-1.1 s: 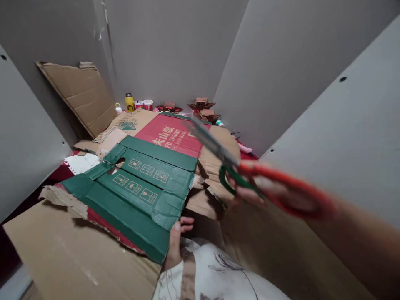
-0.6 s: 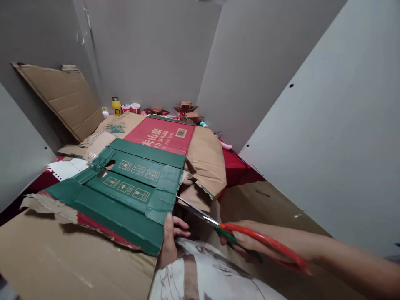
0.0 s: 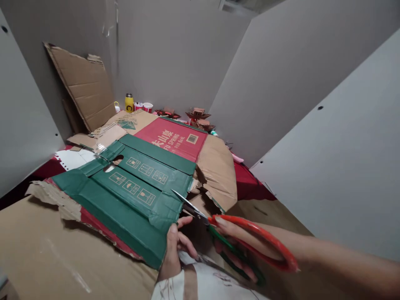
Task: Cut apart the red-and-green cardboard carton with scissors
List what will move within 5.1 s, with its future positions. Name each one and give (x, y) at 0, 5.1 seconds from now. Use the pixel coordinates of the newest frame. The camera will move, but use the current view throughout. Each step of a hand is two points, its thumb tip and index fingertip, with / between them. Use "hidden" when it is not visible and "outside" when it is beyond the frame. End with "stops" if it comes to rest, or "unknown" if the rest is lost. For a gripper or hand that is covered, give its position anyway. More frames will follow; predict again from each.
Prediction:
scissors with orange and green handles: (228, 232) (131, 155)
right hand: (213, 216)/(223, 249) (119, 160)/(131, 163)

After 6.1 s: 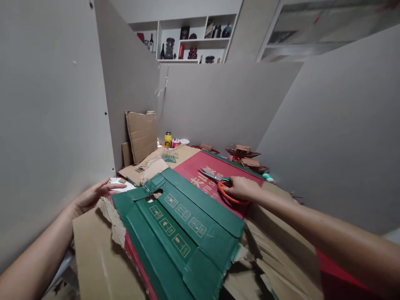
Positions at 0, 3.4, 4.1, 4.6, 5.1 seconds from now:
scissors with orange and green handles: (225, 184) (241, 173) stops
flattened red-and-green cardboard carton: (197, 204) (212, 205) (210, 200) (211, 199) (208, 200)
right hand: (220, 186)/(230, 187) (164, 181)/(164, 180) (166, 181)/(166, 177) (167, 178)/(161, 175) (171, 176)/(159, 170)

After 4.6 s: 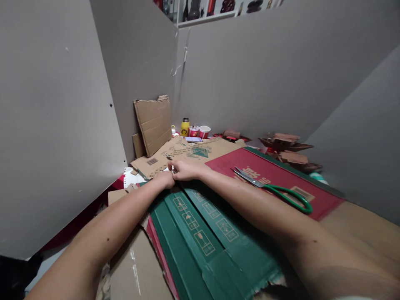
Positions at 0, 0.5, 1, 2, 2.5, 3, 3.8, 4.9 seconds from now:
flattened red-and-green cardboard carton: (225, 204) (223, 200) (229, 203) (235, 197) (240, 192) (240, 196) (236, 196) (245, 194)
right hand: (176, 175)/(169, 171) (179, 175)/(167, 166) (181, 167)/(174, 162) (218, 174)/(224, 175) (231, 179)/(233, 182) (232, 182)/(229, 185) (233, 173)/(238, 180) (233, 181)/(229, 181)

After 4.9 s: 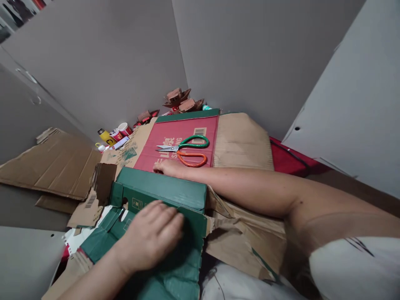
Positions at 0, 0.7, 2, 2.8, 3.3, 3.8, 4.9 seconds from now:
flattened red-and-green cardboard carton: (164, 185) (160, 193) (147, 198) (157, 186) (158, 181) (153, 192) hidden
left hand: (176, 232)/(182, 219) (209, 261)/(206, 247) (200, 254)/(196, 246) (113, 187)/(118, 178) (107, 181)/(101, 177) (93, 197)/(100, 193) unknown
right hand: (158, 175)/(157, 177) (155, 175)/(156, 176) (134, 184)/(138, 182) (120, 180)/(120, 181) (119, 182)/(119, 183) (116, 183)/(119, 183) (145, 189)/(132, 178)

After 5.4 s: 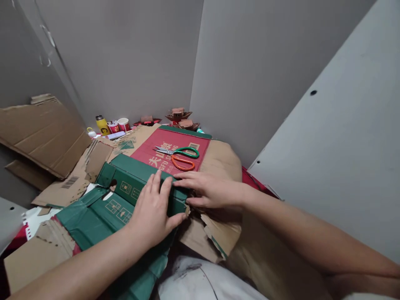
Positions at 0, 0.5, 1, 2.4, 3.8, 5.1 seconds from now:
flattened red-and-green cardboard carton: (153, 175) (154, 175) (154, 175) (160, 175) (166, 175) (158, 177)
left hand: (182, 214)/(172, 180) (180, 217)/(170, 189) (181, 221)/(176, 200) (178, 221)/(178, 208) (180, 224)/(180, 220) (158, 247)/(167, 245)
right hand: (188, 202)/(171, 186) (189, 203)/(176, 188) (188, 198)/(180, 191) (189, 198)/(174, 179) (195, 201)/(180, 178) (153, 184)/(158, 171)

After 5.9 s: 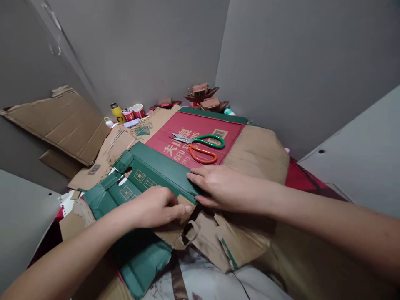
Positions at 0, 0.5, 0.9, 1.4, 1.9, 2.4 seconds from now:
left hand: (191, 212)/(174, 225) (187, 219)/(184, 213) (186, 213)/(185, 211) (194, 221)/(181, 187) (193, 223)/(184, 190) (194, 224)/(194, 195)
right hand: (198, 198)/(194, 186) (200, 190)/(194, 188) (200, 196)/(201, 199) (197, 194)/(200, 194) unknown

